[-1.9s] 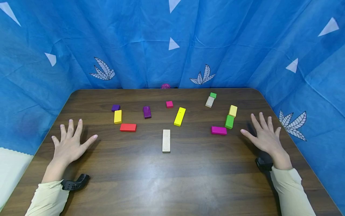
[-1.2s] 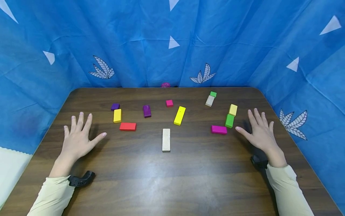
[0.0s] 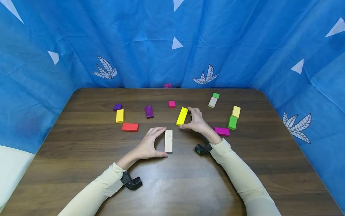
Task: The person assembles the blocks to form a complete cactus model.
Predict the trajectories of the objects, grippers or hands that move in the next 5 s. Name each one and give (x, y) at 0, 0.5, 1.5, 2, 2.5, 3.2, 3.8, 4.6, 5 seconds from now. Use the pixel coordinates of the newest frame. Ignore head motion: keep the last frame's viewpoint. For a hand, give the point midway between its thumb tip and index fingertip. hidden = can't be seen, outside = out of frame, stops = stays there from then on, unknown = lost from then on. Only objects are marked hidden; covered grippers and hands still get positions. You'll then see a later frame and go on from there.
long natural wood block: (169, 141) (169, 142) (173, 159) stops
long bright yellow block: (182, 116) (182, 117) (178, 130) (176, 134) stops
left hand: (166, 142) (166, 142) (171, 161) (172, 162) (172, 162) (172, 162) (172, 162) (174, 152) (174, 153)
right hand: (184, 117) (184, 117) (180, 130) (177, 134) (176, 133) (175, 134) (175, 134) (177, 102) (174, 102)

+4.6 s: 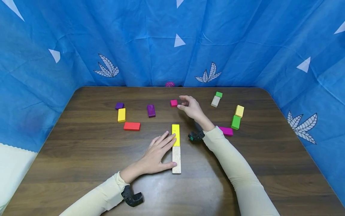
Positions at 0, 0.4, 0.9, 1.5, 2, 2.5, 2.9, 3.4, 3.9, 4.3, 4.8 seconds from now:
small pink block: (174, 103) (174, 103) (174, 103) (176, 106) (177, 117) (177, 120) stops
right hand: (179, 101) (176, 101) (176, 102) (178, 106) (179, 117) (179, 120) (178, 120) (178, 120) (178, 120) (181, 119) (219, 122)

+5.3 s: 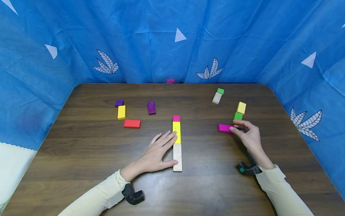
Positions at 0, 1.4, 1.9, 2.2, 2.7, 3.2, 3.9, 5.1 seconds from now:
magenta rectangular block: (226, 128) (225, 128) (209, 126) (195, 126) (189, 127) stops
right hand: (233, 125) (231, 129) (214, 127) (200, 126) (193, 128) (191, 129) (191, 129) (240, 114)

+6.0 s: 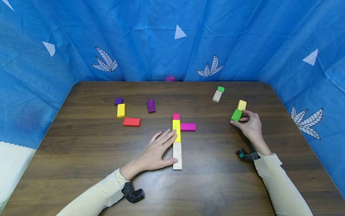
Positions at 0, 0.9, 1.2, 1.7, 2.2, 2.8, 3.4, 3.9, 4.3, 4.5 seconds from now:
green rectangular block: (236, 116) (235, 116) (230, 114) (208, 111) (196, 115) (194, 116) stops
right hand: (240, 116) (240, 117) (234, 115) (212, 113) (199, 115) (197, 117) stops

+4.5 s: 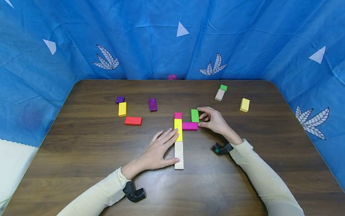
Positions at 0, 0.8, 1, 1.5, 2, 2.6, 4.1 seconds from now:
pale yellow block: (245, 105) (245, 105) (245, 105) (245, 105) (244, 105) (243, 105) (198, 103)
right hand: (198, 117) (239, 96) (248, 97) (249, 103) (249, 105) (248, 104) (201, 102)

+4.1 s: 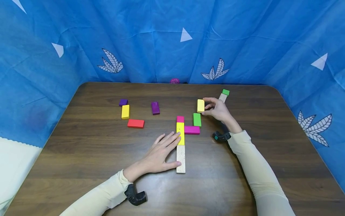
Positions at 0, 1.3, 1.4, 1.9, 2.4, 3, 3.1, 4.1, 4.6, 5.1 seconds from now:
right hand: (203, 106) (201, 107) (201, 107) (201, 107) (201, 106) (200, 117) (199, 117) stops

